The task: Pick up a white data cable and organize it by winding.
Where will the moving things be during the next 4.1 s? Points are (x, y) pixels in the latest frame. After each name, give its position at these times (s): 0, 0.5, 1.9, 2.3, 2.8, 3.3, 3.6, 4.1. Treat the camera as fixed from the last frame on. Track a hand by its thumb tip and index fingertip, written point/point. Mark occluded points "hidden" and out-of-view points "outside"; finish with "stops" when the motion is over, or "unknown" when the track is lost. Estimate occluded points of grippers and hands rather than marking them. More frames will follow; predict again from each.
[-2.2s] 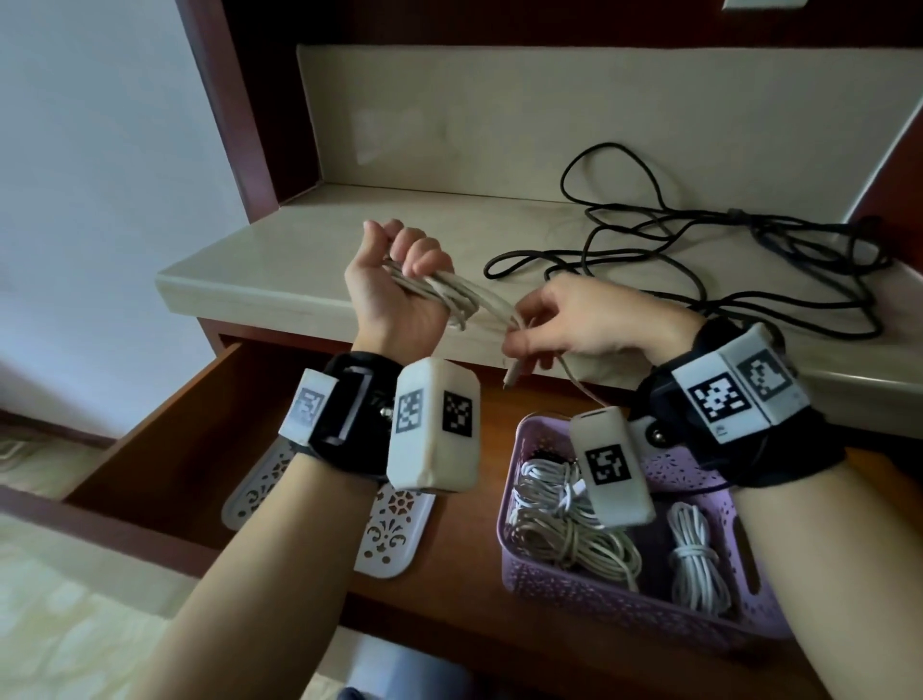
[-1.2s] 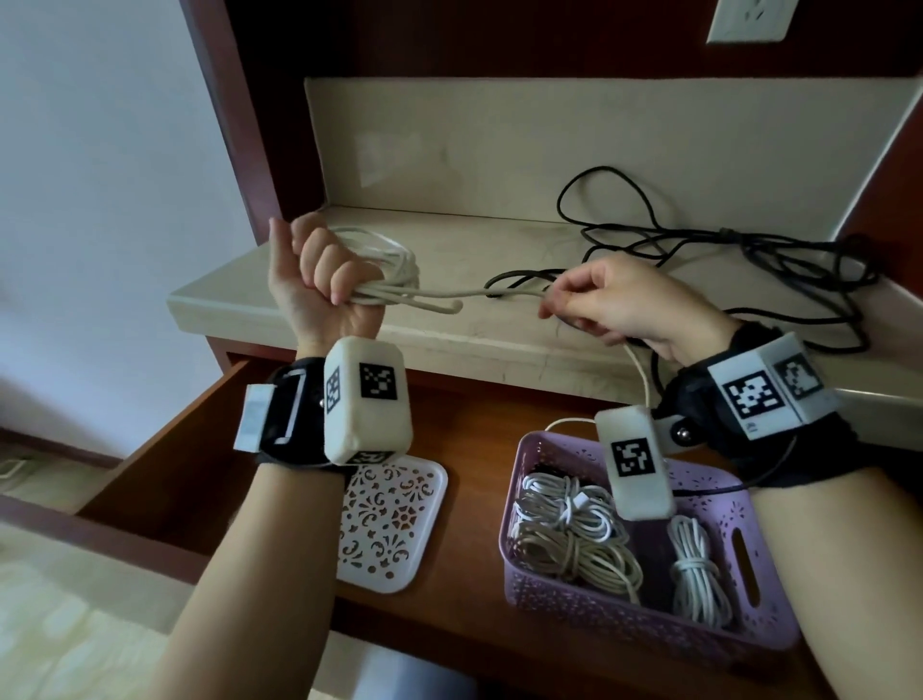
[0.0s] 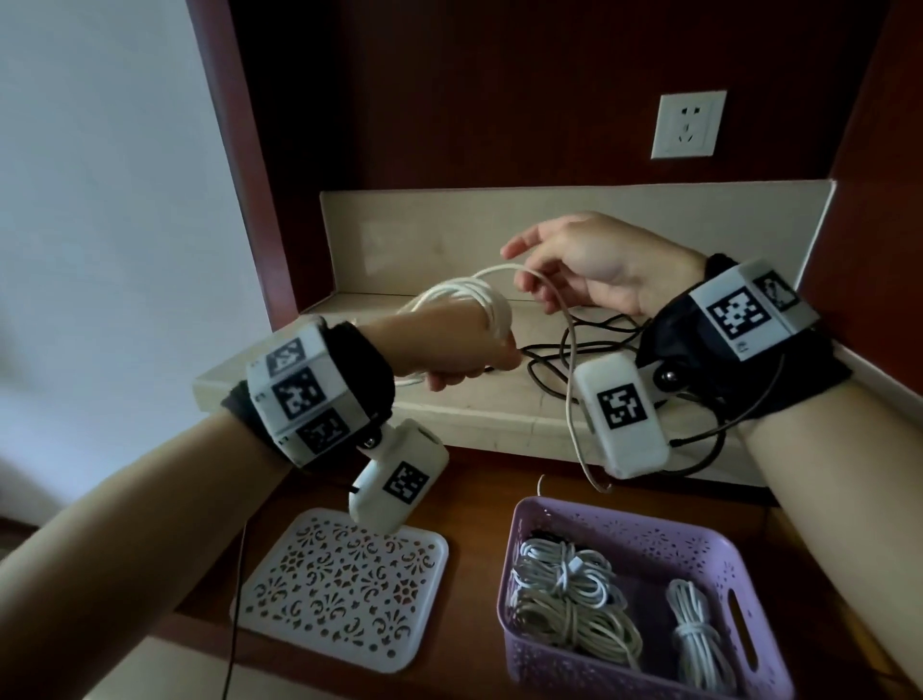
white data cable: (469, 297) (426, 231) (462, 112) (437, 161) (439, 253) (395, 240) (386, 232) (367, 221)
left hand: (517, 356)/(493, 368) (504, 265)/(479, 284) outside/(407, 23) (411, 85)/(382, 119) (452, 298)/(416, 289) (442, 262)/(411, 276) (438, 243)/(406, 266) (402, 183)/(432, 268)
right hand: (527, 267)/(502, 257) (527, 283)/(522, 308) (518, 192)/(516, 234) (485, 193)/(491, 207) (467, 238)/(506, 243) (472, 228)/(444, 236) (470, 232)/(445, 242) (382, 228)/(410, 252)

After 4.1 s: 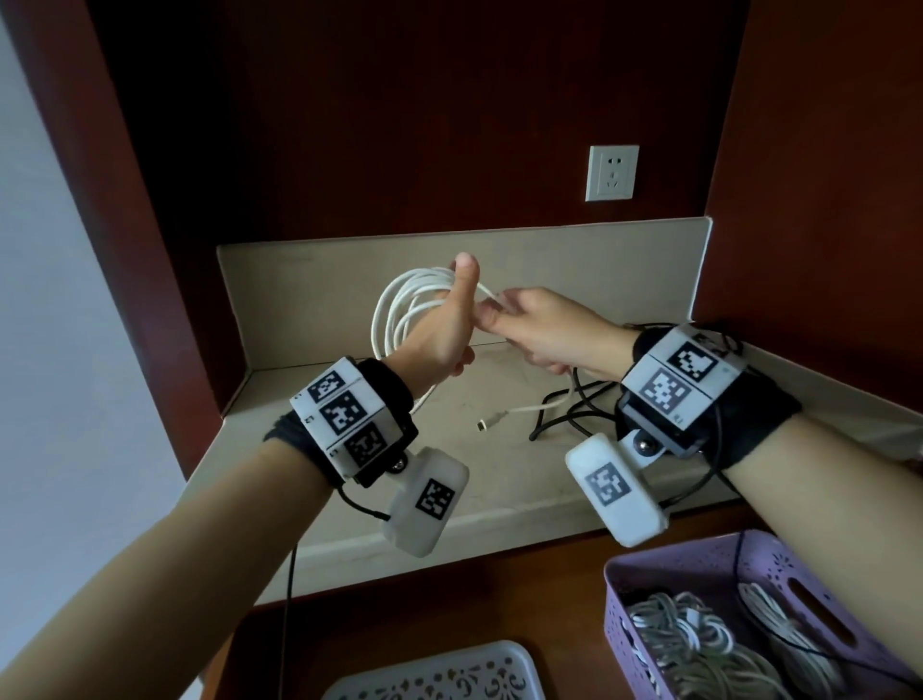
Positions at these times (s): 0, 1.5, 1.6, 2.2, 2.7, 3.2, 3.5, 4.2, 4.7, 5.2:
white data cable: (415, 297) (531, 341) (525, 342) (509, 339) (483, 320) (470, 341) (466, 371) (496, 401) (463, 388) (471, 379)
left hand: (466, 249)/(497, 342) (493, 289)/(494, 305) (511, 303)/(469, 286) (542, 359)/(491, 315) (513, 375)/(460, 337) (470, 385)/(458, 388) (491, 397)/(486, 405) (491, 364)/(468, 373) (409, 355)/(419, 387) (493, 427)/(469, 411)
right hand: (460, 307)/(476, 329) (547, 319)/(557, 333) (543, 321)/(549, 331) (528, 332)/(530, 342) (485, 325)/(493, 336) (487, 356)/(493, 327) (516, 373)/(462, 314) (540, 357)/(530, 371) (517, 355)/(514, 369) (516, 342)/(512, 359)

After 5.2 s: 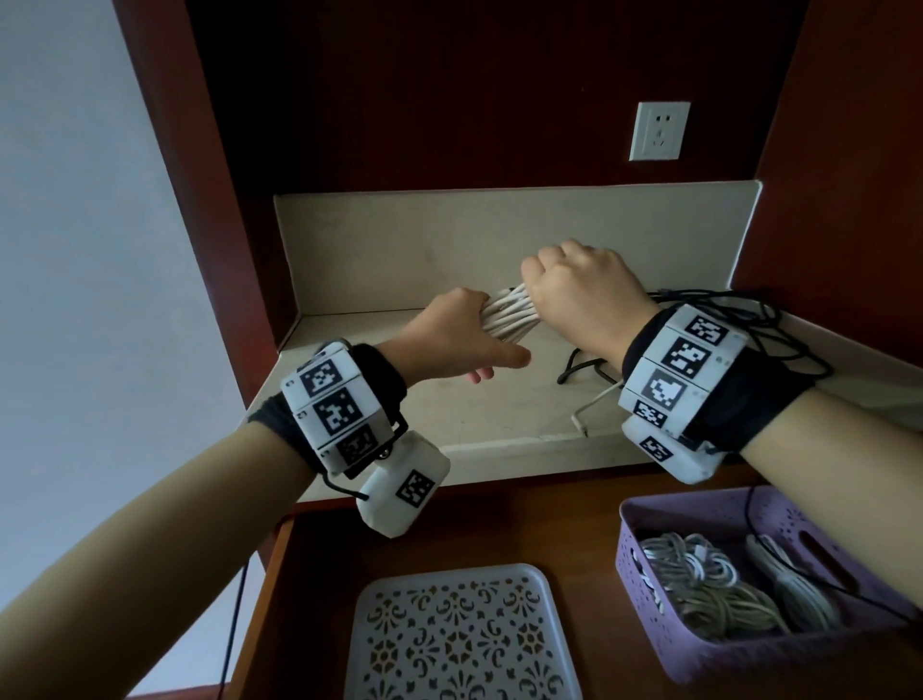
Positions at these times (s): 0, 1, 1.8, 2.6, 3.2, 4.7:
white data cable: (509, 313) (472, 292) (501, 328) (428, 229) (407, 240) (458, 245)
left hand: (527, 356)/(506, 341) (484, 350)/(465, 340) (460, 314)/(463, 300) (424, 274)/(429, 260) (408, 286)/(415, 282) (446, 286)/(440, 294)
right hand: (553, 280)/(547, 298) (527, 292)/(515, 310) (479, 273)/(494, 279) (482, 303)/(462, 322) (474, 307)/(466, 272) (483, 294)/(480, 309)

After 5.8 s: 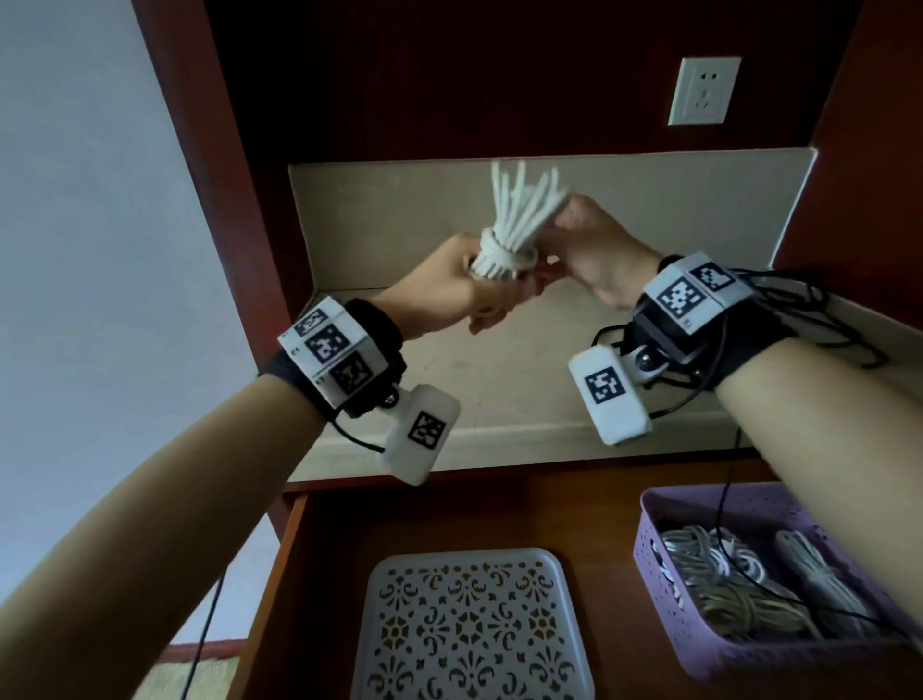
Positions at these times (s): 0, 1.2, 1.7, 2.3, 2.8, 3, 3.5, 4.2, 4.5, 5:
white data cable: (512, 234) (467, 350) (461, 383) (452, 386) (453, 404) (456, 403) (459, 402) (461, 410) (457, 405) (461, 403)
left hand: (530, 291)/(526, 294) (459, 319)/(487, 359) (444, 364)/(449, 382) (442, 349)/(446, 355) (428, 361)/(425, 381) (431, 363)/(435, 381) (429, 358)/(435, 357) (449, 368)/(450, 372) (438, 377)/(444, 373) (430, 384)/(441, 380)
right hand: (502, 234)/(499, 239) (487, 347)/(488, 349) (478, 372)/(484, 377) (480, 368)/(475, 356) (461, 374)/(454, 362) (464, 376)/(456, 370) (464, 377)/(470, 379) (466, 384)/(459, 373) (463, 386)/(454, 372) (458, 369)/(457, 362)

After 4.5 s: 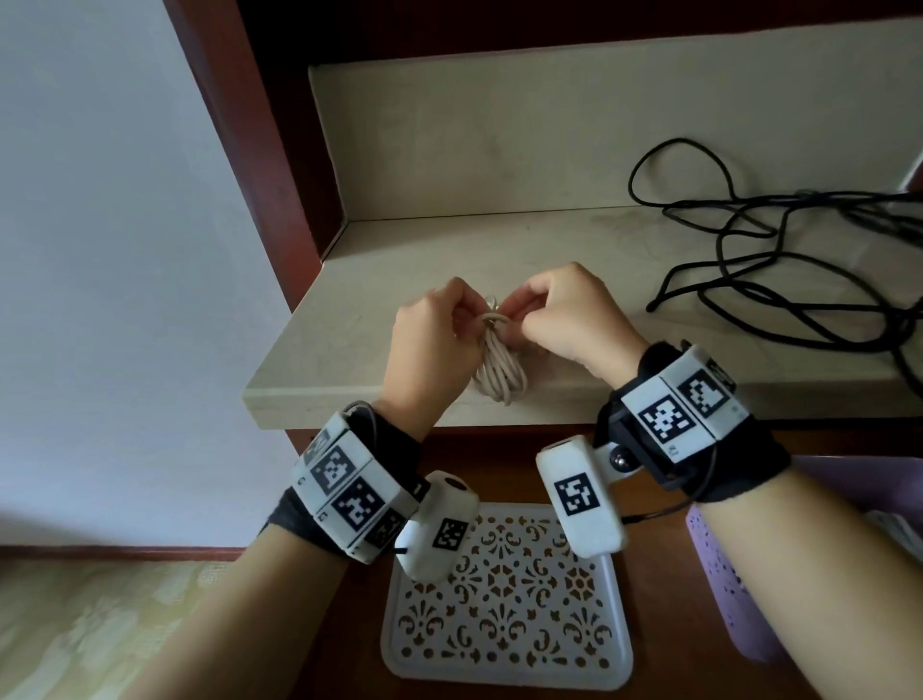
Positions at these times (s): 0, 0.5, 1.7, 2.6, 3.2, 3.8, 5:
white data cable: (496, 354) (500, 351) (500, 349) (491, 351) (562, 365) (777, 421) outside
left hand: (474, 320)/(481, 317) (465, 329)/(478, 325) (481, 323)/(471, 319) (436, 296)/(429, 288) (524, 331)/(513, 331) (709, 347)/(679, 387) (848, 476)/(853, 493)
right hand: (503, 332)/(493, 315) (498, 312)/(497, 304) (497, 312)/(512, 318) (495, 355)/(491, 317) (569, 333)/(545, 358) (782, 425)/(740, 381) (921, 521)/(922, 529)

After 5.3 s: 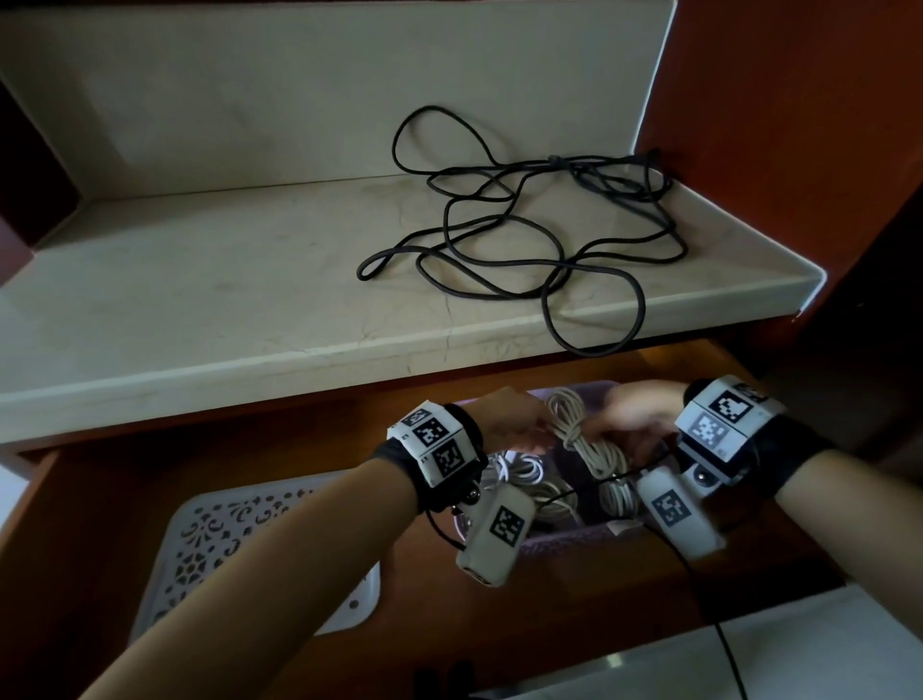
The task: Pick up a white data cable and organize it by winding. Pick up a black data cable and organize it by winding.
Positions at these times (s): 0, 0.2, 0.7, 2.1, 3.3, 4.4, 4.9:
white data cable: (580, 430) (583, 451) (582, 460) (564, 463) (564, 463) hidden hidden
black data cable: (534, 224) (534, 224) (534, 224) (534, 224) (495, 162) (468, 155) (429, 159)
left hand: (553, 428)/(562, 432) (555, 443)/(567, 444) (557, 445)/(560, 453) (510, 274)/(505, 263) outside outside outside
right hand: (579, 439)/(597, 443) (578, 454)/(602, 460) (595, 465)/(618, 475) (624, 245)/(644, 254) (701, 37)/(688, 11) outside outside

